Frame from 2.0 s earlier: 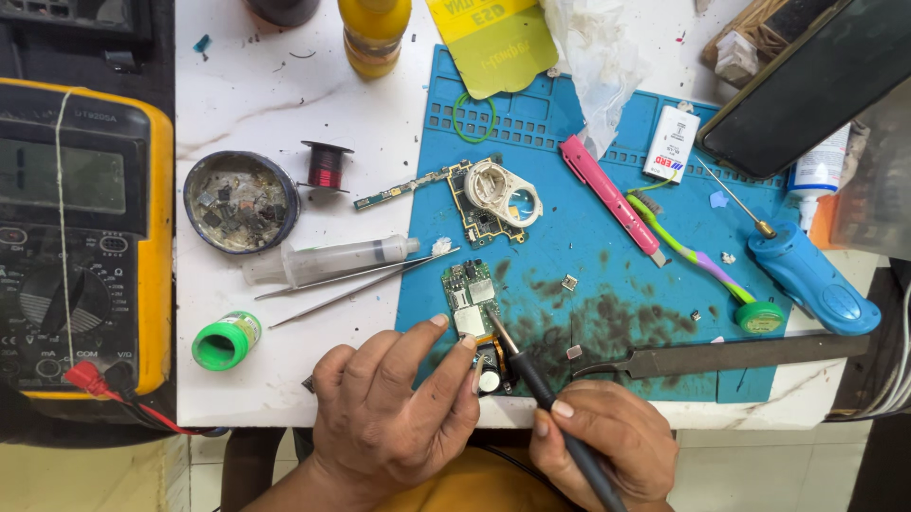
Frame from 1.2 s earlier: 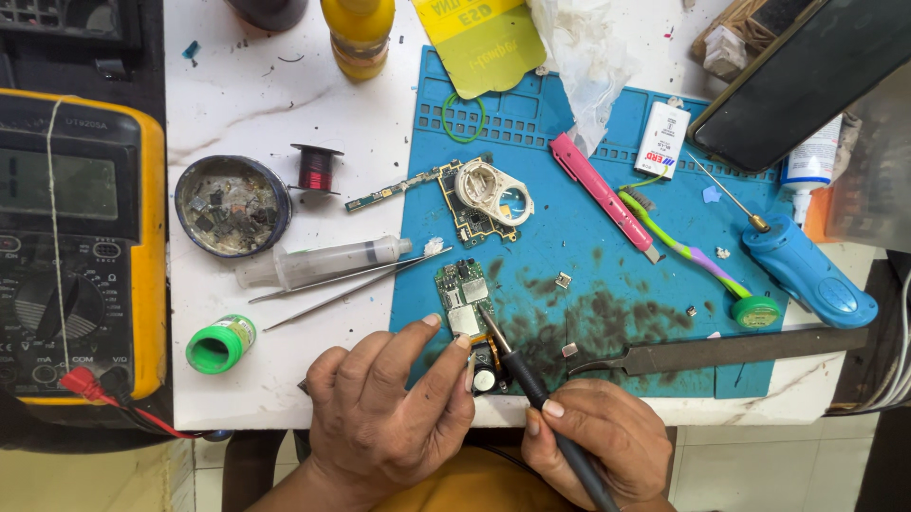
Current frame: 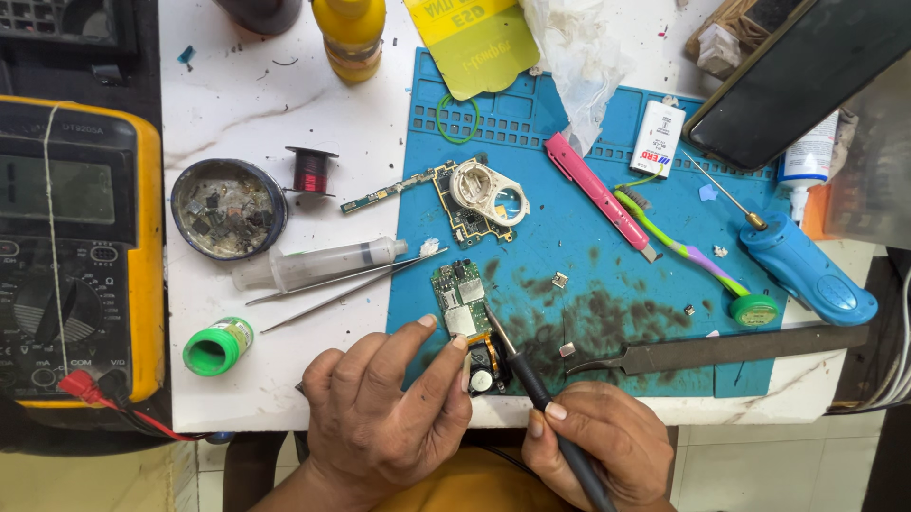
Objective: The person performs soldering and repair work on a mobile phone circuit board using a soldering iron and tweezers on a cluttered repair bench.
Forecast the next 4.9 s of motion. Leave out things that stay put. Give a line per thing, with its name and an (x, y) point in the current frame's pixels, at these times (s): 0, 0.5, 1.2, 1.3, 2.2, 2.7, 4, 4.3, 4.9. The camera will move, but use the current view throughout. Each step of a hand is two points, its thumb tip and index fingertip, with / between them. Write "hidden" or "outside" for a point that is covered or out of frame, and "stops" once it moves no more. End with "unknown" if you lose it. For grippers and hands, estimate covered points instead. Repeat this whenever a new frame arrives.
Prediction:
black soldering iron: (544, 400) (544, 402) (540, 399) (542, 399) (539, 400) (534, 404) (631, 433) (638, 443) (709, 417)
green phone circuit board with speaker: (468, 324) (468, 324) (468, 324) (468, 324) (468, 324) (468, 324) (490, 343) (457, 349) (457, 349)
flux syringe with white and green label: (323, 263) (323, 263) (323, 263) (323, 263) (323, 263) (323, 263) (323, 263) (323, 263) (337, 422)
left hand: (462, 374)/(456, 339) (464, 374)/(457, 338) (463, 374)/(458, 337) (463, 373)/(457, 338) (462, 376)/(458, 339) (463, 375)/(457, 339) (474, 408)/(479, 342) (336, 309)/(345, 259) (378, 430)/(347, 404)
right hand: (534, 409)/(554, 405) (534, 411)/(555, 404) (532, 408)/(554, 402) (533, 409)/(553, 401) (528, 409)/(550, 404) (521, 411)/(543, 407) (637, 454)/(653, 420) (638, 455)/(650, 416) (669, 386)/(693, 378)

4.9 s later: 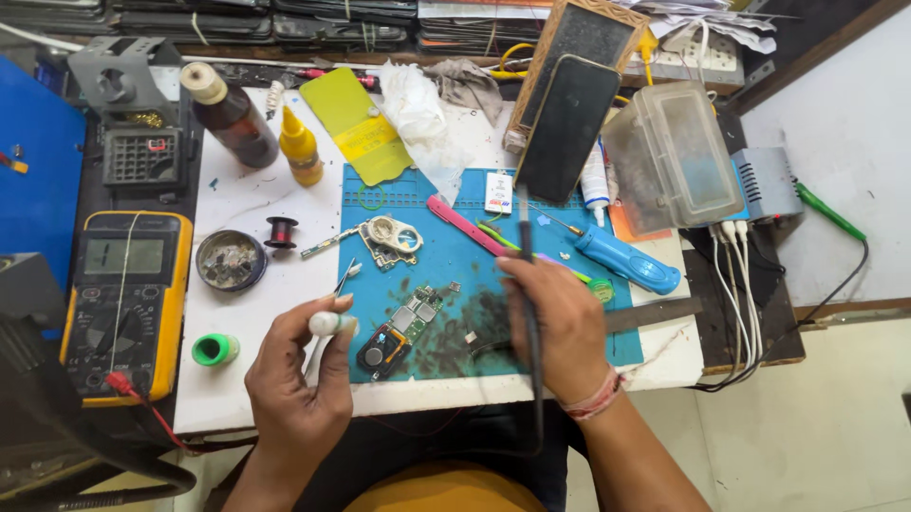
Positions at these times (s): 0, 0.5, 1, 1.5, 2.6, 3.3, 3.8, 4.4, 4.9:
black soldering iron: (530, 292) (360, 292) (563, 310) (549, 297) (469, 350) (466, 355) (516, 365) (461, 375) (458, 378)
flux syringe with white and green label: (320, 341) (162, 469) (338, 320) (362, 301) (360, 298) (362, 302) (316, 290) (267, 285) (267, 285)
metal tweezers: (346, 276) (319, 294) (537, 299) (541, 295) (467, 339) (461, 346) (512, 357) (465, 371) (462, 379)
left hand: (344, 332)/(325, 305) (198, 440)/(162, 421) (353, 329)/(332, 301) (373, 305)/(358, 284) (373, 301)/(355, 280) (374, 305)/(356, 285) (310, 314)/(298, 273) (400, 354)/(377, 310) (396, 356)/(374, 311)
right hand: (510, 285)/(504, 262) (371, 296)/(345, 287) (527, 299)/(547, 282) (521, 298)/(539, 271) (438, 339)/(473, 318) (429, 346)/(462, 329) (492, 354)/(518, 342) (449, 361)/(454, 352) (443, 369)/(442, 363)

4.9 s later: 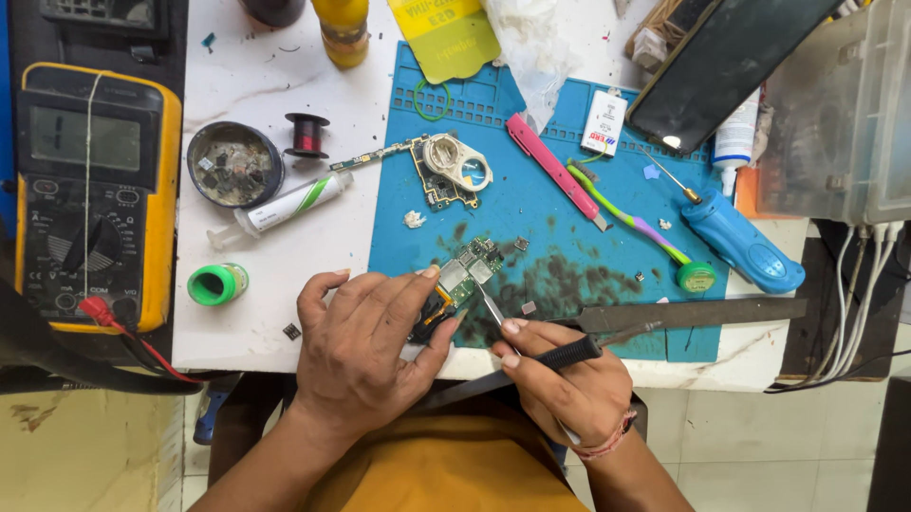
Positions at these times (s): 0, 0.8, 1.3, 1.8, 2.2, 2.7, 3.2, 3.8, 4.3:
black soldering iron: (527, 370) (672, 325) (782, 338) (575, 398) (542, 386) stops
green phone circuit board with speaker: (451, 286) (447, 290) (460, 297) (473, 316) stops
metal tweezers: (522, 358) (630, 311) (633, 277) (644, 280) stops
left hand: (449, 325)/(430, 268) (449, 323)/(416, 273) (474, 358)/(427, 296) (478, 396)/(463, 315) (486, 391)/(461, 316) (485, 389)/(459, 317) stops
right hand: (505, 348)/(513, 353) (613, 305)/(684, 289) (639, 333)/(807, 317) (573, 419)/(590, 368) (524, 372)/(541, 363) (516, 371)/(535, 364) stops

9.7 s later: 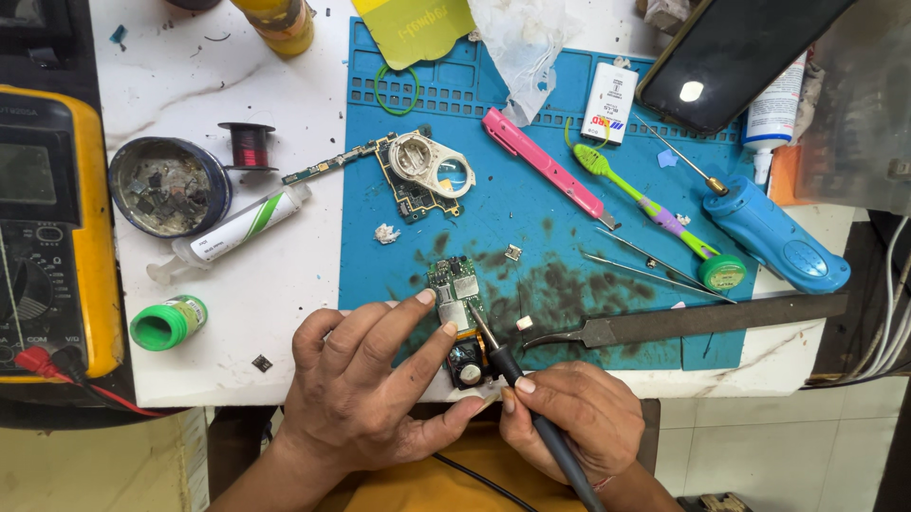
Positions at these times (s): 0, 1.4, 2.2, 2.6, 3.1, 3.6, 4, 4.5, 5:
black soldering iron: (528, 402) (532, 402) (533, 398) (533, 397) (558, 405) (634, 413) (578, 354) (570, 349) (523, 363)
green phone circuit board with speaker: (460, 320) (460, 320) (460, 320) (460, 320) (460, 320) (449, 317) (435, 310) (439, 297) (435, 291)
left hand: (477, 397)/(447, 323) (477, 398)/(448, 320) (478, 397)/(447, 321) (476, 396)/(447, 319) (476, 397)/(446, 323) (473, 377)/(423, 323) (423, 368)/(402, 323) (427, 351)/(392, 303) (423, 341)/(390, 289)
right hand: (508, 386)/(525, 380) (511, 385)/(528, 379) (514, 383)/(530, 379) (514, 382)/(531, 378) (537, 391)/(561, 386) (595, 394)/(630, 362) (554, 315)/(567, 293) (546, 317)/(547, 295) (509, 319)/(515, 306)

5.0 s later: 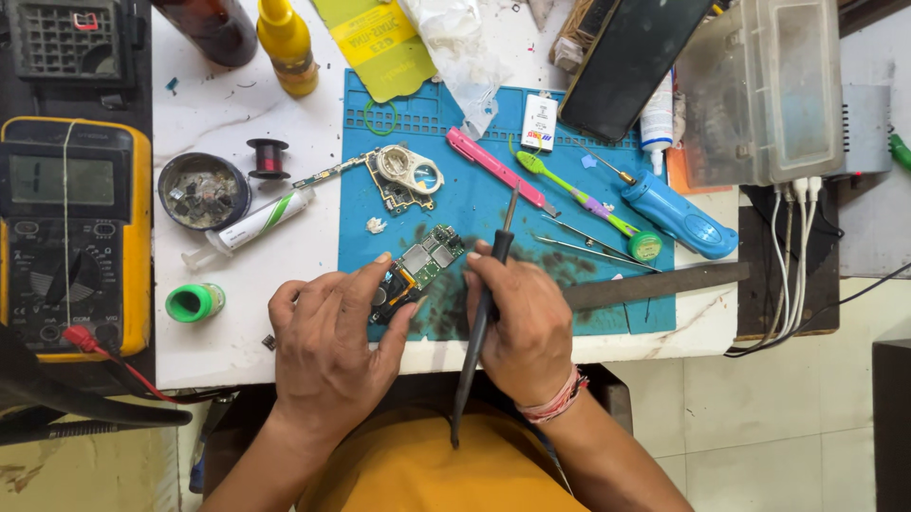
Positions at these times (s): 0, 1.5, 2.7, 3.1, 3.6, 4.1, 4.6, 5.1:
black soldering iron: (485, 306) (660, 372) (600, 354) (607, 351) (511, 349) (494, 336) stops
metal tweezers: (598, 246) (411, 369) (408, 351) (368, 358) (379, 362) (390, 373) stops
small metal charging connector: (475, 247) (475, 247) (468, 296) (439, 293) (435, 281) stops
left hand: (408, 309)/(382, 255) (429, 322)/(437, 292) (460, 311)/(459, 281) (434, 308)/(430, 279) (422, 298)/(416, 265) stops
right hand: (472, 278)/(474, 257) (631, 368)/(668, 343) (558, 347)/(598, 324) (584, 375)/(604, 319) (489, 340)/(507, 318) (477, 336)/(492, 313) stops

